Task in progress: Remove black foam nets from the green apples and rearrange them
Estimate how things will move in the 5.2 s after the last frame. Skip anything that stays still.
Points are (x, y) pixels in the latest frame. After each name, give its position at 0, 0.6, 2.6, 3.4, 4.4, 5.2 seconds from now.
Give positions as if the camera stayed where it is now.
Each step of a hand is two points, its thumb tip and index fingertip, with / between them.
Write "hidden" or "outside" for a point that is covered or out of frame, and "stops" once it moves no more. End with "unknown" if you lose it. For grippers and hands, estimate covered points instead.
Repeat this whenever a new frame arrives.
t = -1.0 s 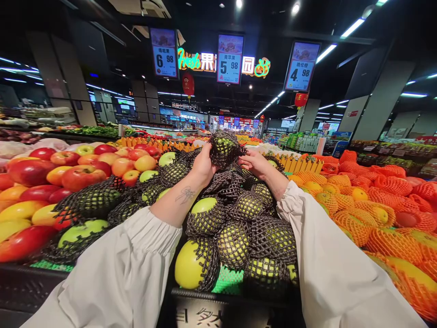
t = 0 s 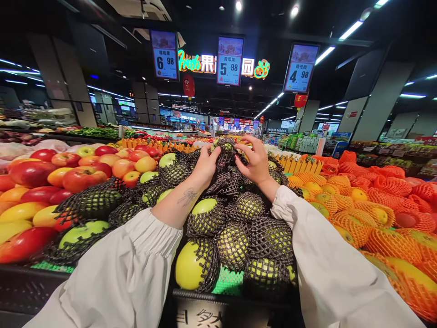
green apple in black foam net: (226, 153) (226, 154) (257, 145) (252, 166) hidden hidden
bunch of black foam nets: hidden hidden (232, 174) (205, 149) (209, 149) (177, 139)
green apple in black foam net: hidden hidden hidden hidden (233, 164) (233, 178)
left hand: (221, 146)/(217, 143) (220, 148)/(215, 143) (233, 182)/(227, 180) (212, 155)/(209, 157) (214, 156)/(210, 160) (178, 132)/(174, 134)
right hand: (238, 155)/(232, 148) (236, 162)/(227, 156) (261, 140)/(271, 139) (239, 171)/(250, 163) (225, 172)/(238, 157) (224, 183)/(239, 171)

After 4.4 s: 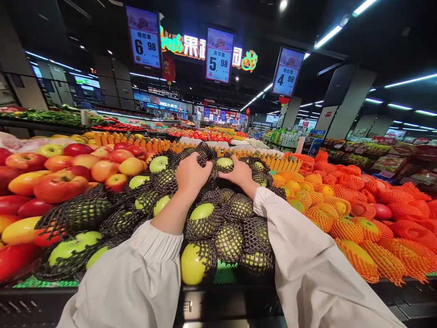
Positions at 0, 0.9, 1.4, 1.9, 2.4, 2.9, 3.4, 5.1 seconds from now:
bunch of black foam nets: (203, 155) (175, 149) (189, 154) (188, 153) (188, 152) (189, 152) (190, 152) (194, 154)
green apple in black foam net: (225, 167) (224, 178) hidden hidden hidden hidden hidden hidden
green apple in black foam net: hidden hidden hidden hidden (234, 182) (231, 180) (243, 170) (231, 154)
left hand: (208, 162)/(204, 165) (176, 143)/(171, 144) (181, 145)/(176, 147) (176, 142)/(174, 146) (181, 143)/(175, 146) (183, 143)/(178, 146) (185, 143)/(180, 146) (192, 144)/(186, 147)
right hand: (217, 174)/(229, 160) (216, 185)/(230, 172) (218, 165)/(226, 164) (195, 187)/(205, 176) (229, 182)/(238, 180) (225, 189)/(235, 173) (234, 180)/(248, 168) (226, 163)/(235, 146)

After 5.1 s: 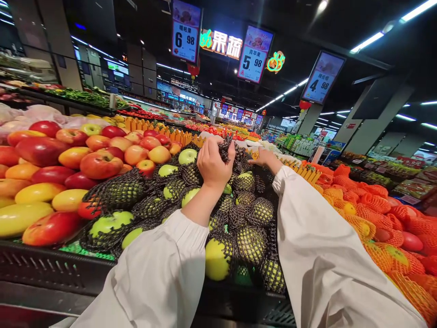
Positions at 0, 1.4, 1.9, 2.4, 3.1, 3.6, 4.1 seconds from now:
bunch of black foam nets: (230, 153) (227, 151) (221, 157) (227, 166) (247, 170) (246, 173) (241, 163)
green apple: hidden (233, 190) (233, 186) (247, 149) (265, 167) (267, 171) (263, 173)
left hand: (232, 143)/(223, 144) (226, 141)/(220, 140) (221, 184)/(218, 176) (227, 179)/(225, 171) (253, 171)/(252, 165) (249, 178)/(245, 169) (234, 139)/(227, 147)
right hand: (247, 164)/(258, 148) (225, 190)/(232, 177) (229, 189)/(236, 181) (246, 143)/(252, 150) (266, 169)/(269, 166) (262, 177)/(273, 166) (256, 182)/(267, 166)

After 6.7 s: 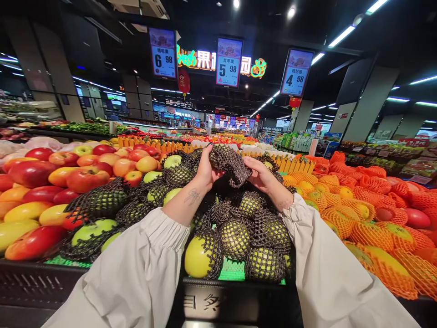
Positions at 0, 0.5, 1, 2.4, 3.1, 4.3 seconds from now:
green apple: (224, 159) (232, 163) (226, 161) (240, 166) (252, 156) (243, 164)
left hand: (213, 142)/(225, 154) (222, 143)/(230, 160) unknown
right hand: (245, 160)/(243, 160) (248, 156)/(242, 156) (245, 168)/(240, 163) (246, 169)/(240, 156) (244, 164)/(253, 151) (236, 176)/(232, 159)

